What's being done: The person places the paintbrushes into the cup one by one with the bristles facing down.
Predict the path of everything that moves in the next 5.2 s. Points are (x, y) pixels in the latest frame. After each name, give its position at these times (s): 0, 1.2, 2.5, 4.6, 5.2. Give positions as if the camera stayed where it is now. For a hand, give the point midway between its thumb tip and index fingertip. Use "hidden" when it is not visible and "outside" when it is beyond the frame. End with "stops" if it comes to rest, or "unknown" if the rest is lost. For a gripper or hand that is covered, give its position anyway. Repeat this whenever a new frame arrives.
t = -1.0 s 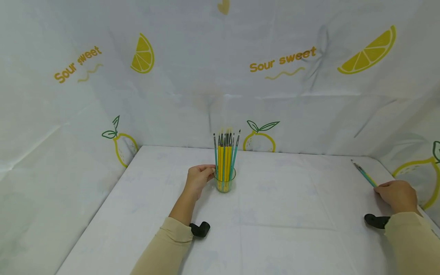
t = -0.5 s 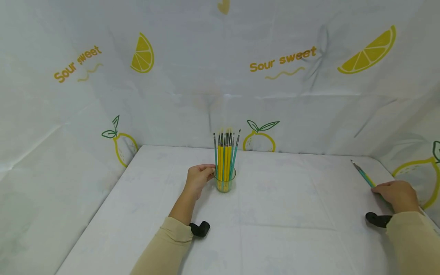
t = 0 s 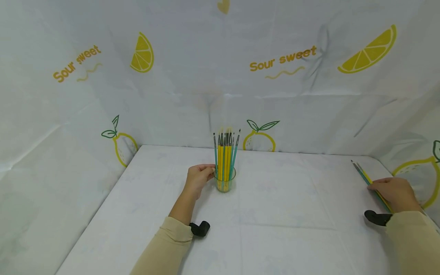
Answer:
yellow paintbrush: (374, 187) (277, 149) (239, 161) (237, 165) (237, 165)
teal paintbrush: (368, 183) (368, 183) (368, 183) (351, 172) (289, 144)
right hand: (381, 188) (281, 150) (241, 164) (359, 173) (292, 147)

